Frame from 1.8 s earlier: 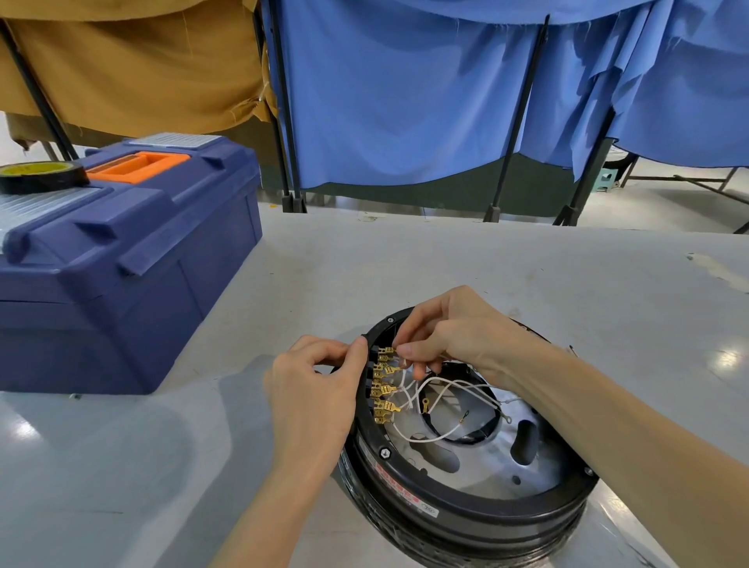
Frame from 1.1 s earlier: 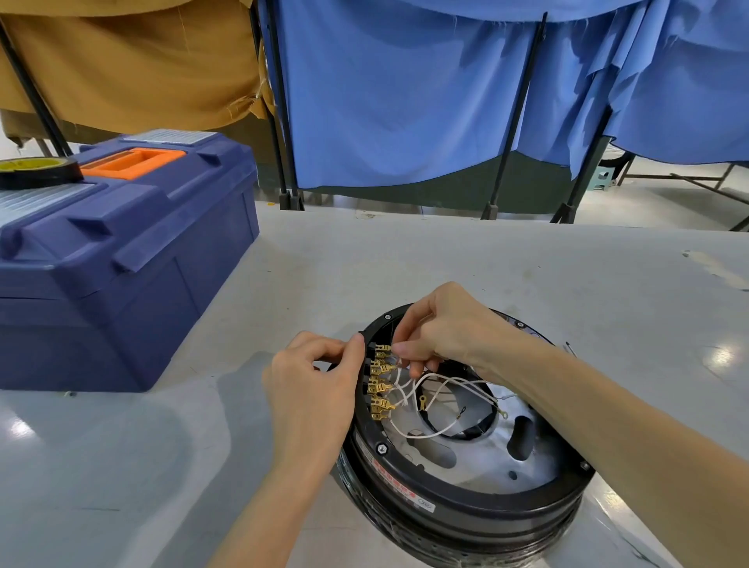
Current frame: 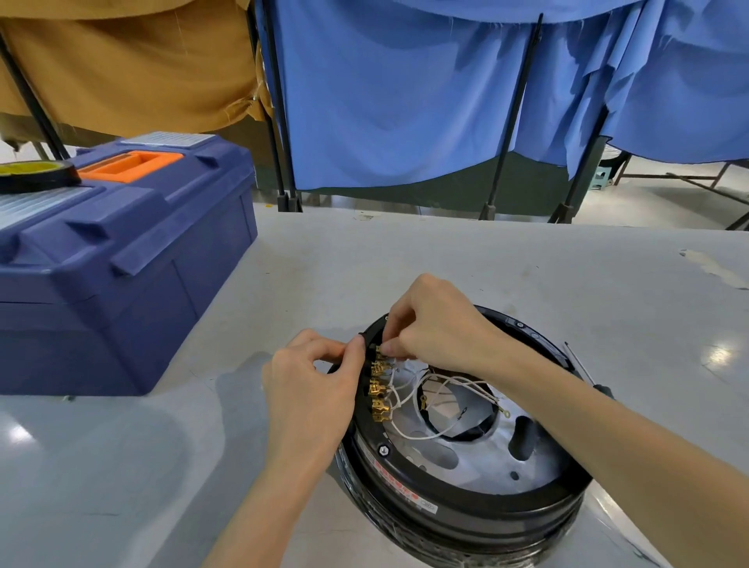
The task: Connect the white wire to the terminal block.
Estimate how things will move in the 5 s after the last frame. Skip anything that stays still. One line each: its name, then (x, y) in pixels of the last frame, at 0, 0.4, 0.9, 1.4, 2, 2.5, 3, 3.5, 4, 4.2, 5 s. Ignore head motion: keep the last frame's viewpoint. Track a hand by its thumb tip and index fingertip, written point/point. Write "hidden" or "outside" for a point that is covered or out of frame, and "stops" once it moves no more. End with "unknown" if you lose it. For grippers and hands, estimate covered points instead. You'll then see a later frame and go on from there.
left hand: (361, 332)/(372, 352) (363, 342)/(363, 363) (370, 340)/(356, 376) stops
right hand: (385, 341)/(385, 347) (378, 371)/(374, 368) (374, 370)/(380, 373) (378, 367)/(386, 370) (379, 368)/(387, 370) (379, 364)/(387, 369) (395, 344)/(397, 356) (389, 336)/(390, 342) (397, 368)/(405, 383) (392, 375)/(390, 380) (386, 375)/(382, 376)

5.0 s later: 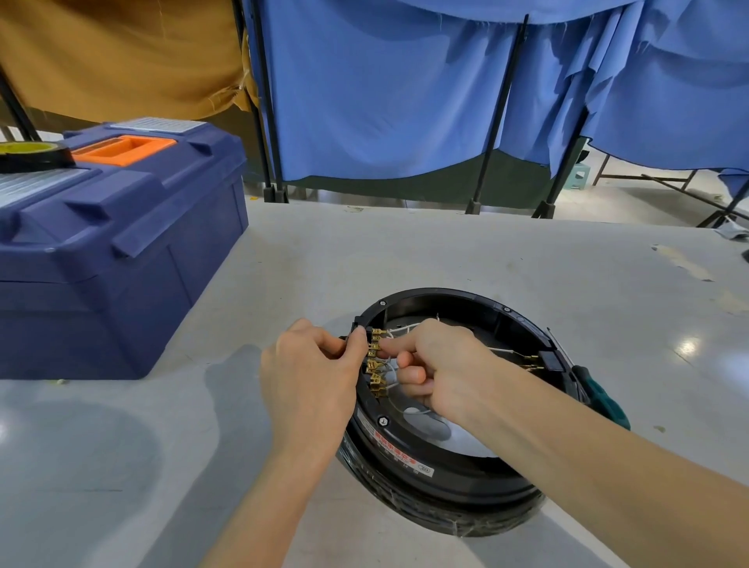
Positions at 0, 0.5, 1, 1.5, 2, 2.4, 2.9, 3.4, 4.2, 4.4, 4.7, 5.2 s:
left hand: (360, 319)/(353, 355) (361, 323)/(354, 357) (364, 319)/(353, 352) (374, 327)/(332, 381) (372, 326)/(334, 381) (369, 325)/(327, 381) (367, 325)/(334, 375) (368, 326)/(340, 374) (365, 326)/(339, 374) (365, 326)/(336, 377) (365, 326)/(337, 374) (369, 323)/(336, 370)
right hand: (382, 356)/(379, 356) (377, 356)/(391, 358) (370, 379)/(393, 382) (375, 379)/(406, 385) (377, 370)/(401, 380) (380, 366)/(397, 373) (383, 374)/(384, 378) (381, 372)/(384, 380) (383, 396)/(390, 398) (382, 386)/(384, 392) (387, 377)/(411, 399) (385, 393)/(390, 399)

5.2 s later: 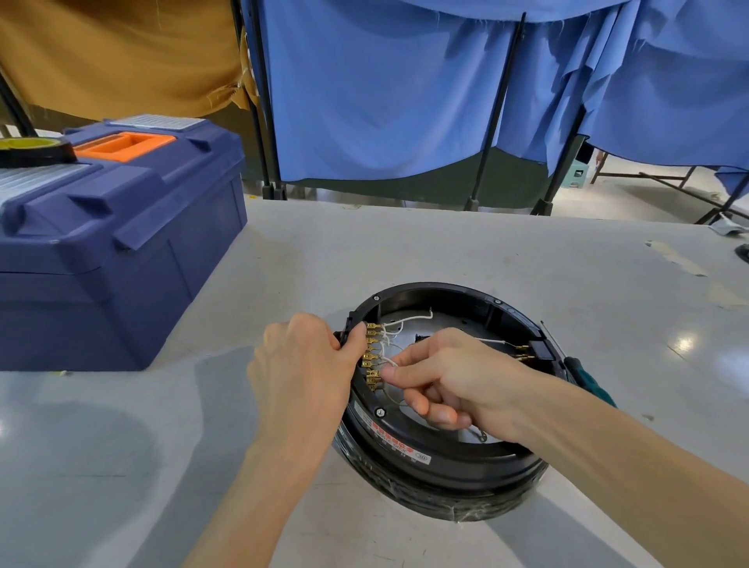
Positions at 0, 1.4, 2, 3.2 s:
round black appliance base: (448, 399) (456, 400) (453, 399) (418, 345)
white wire with brass connectors: (392, 362) (394, 360) (392, 359) (377, 321)
left hand: (364, 314)/(332, 360) (355, 341)/(335, 396) (355, 341)/(340, 396) (337, 294)/(327, 282)
right hand: (380, 382)/(385, 387) (397, 373)/(396, 380) (386, 370)/(396, 387) (516, 284)/(502, 272)

